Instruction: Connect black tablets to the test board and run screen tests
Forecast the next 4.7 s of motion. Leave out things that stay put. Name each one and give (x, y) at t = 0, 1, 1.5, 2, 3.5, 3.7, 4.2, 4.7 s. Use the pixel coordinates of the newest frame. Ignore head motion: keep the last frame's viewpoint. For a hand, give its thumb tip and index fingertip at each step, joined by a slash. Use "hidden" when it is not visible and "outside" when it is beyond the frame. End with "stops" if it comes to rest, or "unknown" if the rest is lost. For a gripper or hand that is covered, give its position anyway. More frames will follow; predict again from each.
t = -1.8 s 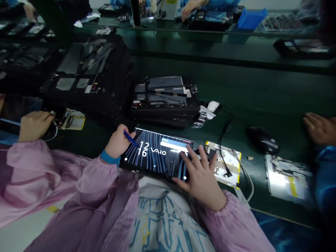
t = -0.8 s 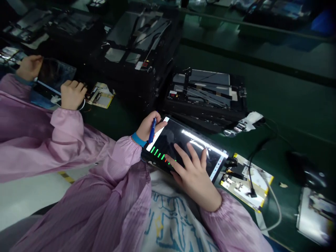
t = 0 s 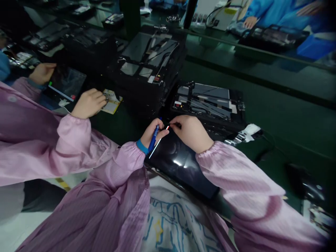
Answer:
black tablet: (184, 161) (189, 163) (190, 162) (190, 161) (189, 160) (189, 162) (182, 151) (186, 153)
clear protective film: (184, 158) (199, 199) hidden hidden (225, 199) (214, 186) (207, 156) (202, 169)
left hand: (172, 131)/(161, 130) (170, 130)/(160, 128) (172, 133)/(160, 127) (172, 137)/(160, 128) (173, 134)/(160, 126) (174, 132)/(161, 126) (174, 122)/(162, 119) (170, 123)/(161, 121)
right hand: (173, 125)/(169, 125) (242, 189)/(242, 191) unknown

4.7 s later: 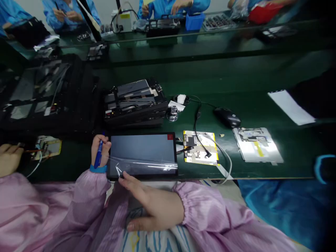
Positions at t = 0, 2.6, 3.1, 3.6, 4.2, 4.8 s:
black cable: (195, 128) (195, 128) (195, 128) (195, 128) (196, 131) (180, 123)
right hand: (131, 250)/(119, 179) (192, 148)/(198, 134) (147, 193)/(141, 177) (148, 192)/(145, 178) (199, 151)/(209, 155) (183, 145)/(187, 145)

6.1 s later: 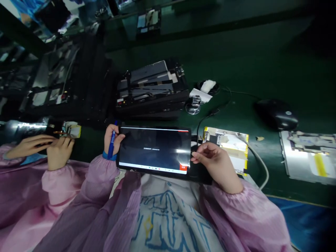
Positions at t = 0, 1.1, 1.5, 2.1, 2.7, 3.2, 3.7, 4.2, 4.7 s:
black cable: (200, 123) (210, 114) stops
white cable: (258, 158) (258, 158) (231, 142) (200, 152) (200, 152) (195, 153) (194, 153) (192, 160) (193, 159)
right hand: (191, 152)/(199, 154) (224, 134)/(230, 120) (223, 143)/(225, 144) (200, 149)/(199, 155) (197, 149)/(197, 154) (193, 150)/(195, 155) (193, 158)/(189, 155) (192, 163)/(189, 159) (192, 162)/(190, 158)

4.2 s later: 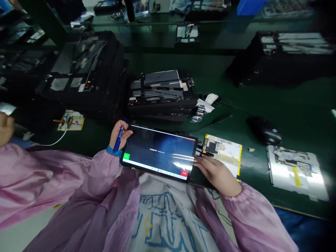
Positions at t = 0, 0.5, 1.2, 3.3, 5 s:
black tablet: (158, 152) (158, 151) (158, 150) (150, 159) (128, 151)
white cable: (197, 160) (198, 159) (202, 155) (220, 160) hidden
black foam tray of tablet screens: (294, 46) (294, 46) (294, 46) (163, 79) hidden
left hand: (134, 131)/(125, 130) (135, 132)/(125, 129) (136, 133)/(125, 130) (129, 135)/(121, 136) (126, 139)/(123, 140)
right hand: (195, 164)/(192, 160) (196, 163)/(194, 160) (198, 164)/(196, 157) (200, 71)/(192, 84) unknown

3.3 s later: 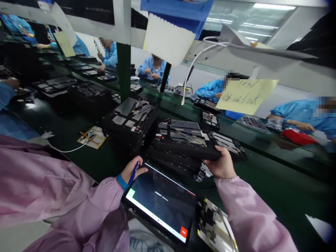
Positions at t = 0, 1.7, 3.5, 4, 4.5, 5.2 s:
black tablet: (160, 201) (144, 184) (160, 197) (159, 202) stops

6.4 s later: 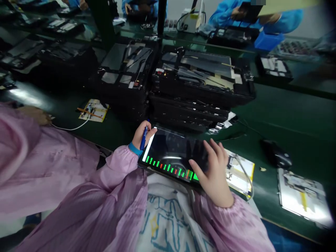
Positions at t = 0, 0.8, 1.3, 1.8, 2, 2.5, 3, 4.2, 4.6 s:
black tablet: (172, 155) (180, 155) (182, 155) (183, 154) (183, 156) (183, 156) (181, 155) (179, 153) (178, 151)
right hand: (189, 161)/(202, 141) (196, 164)/(211, 141) (227, 148)/(226, 143) (224, 149)/(225, 143) (226, 149)/(226, 143) (227, 149)/(227, 145) (225, 149)/(226, 145) (205, 175)/(224, 152) (234, 164)/(250, 152)

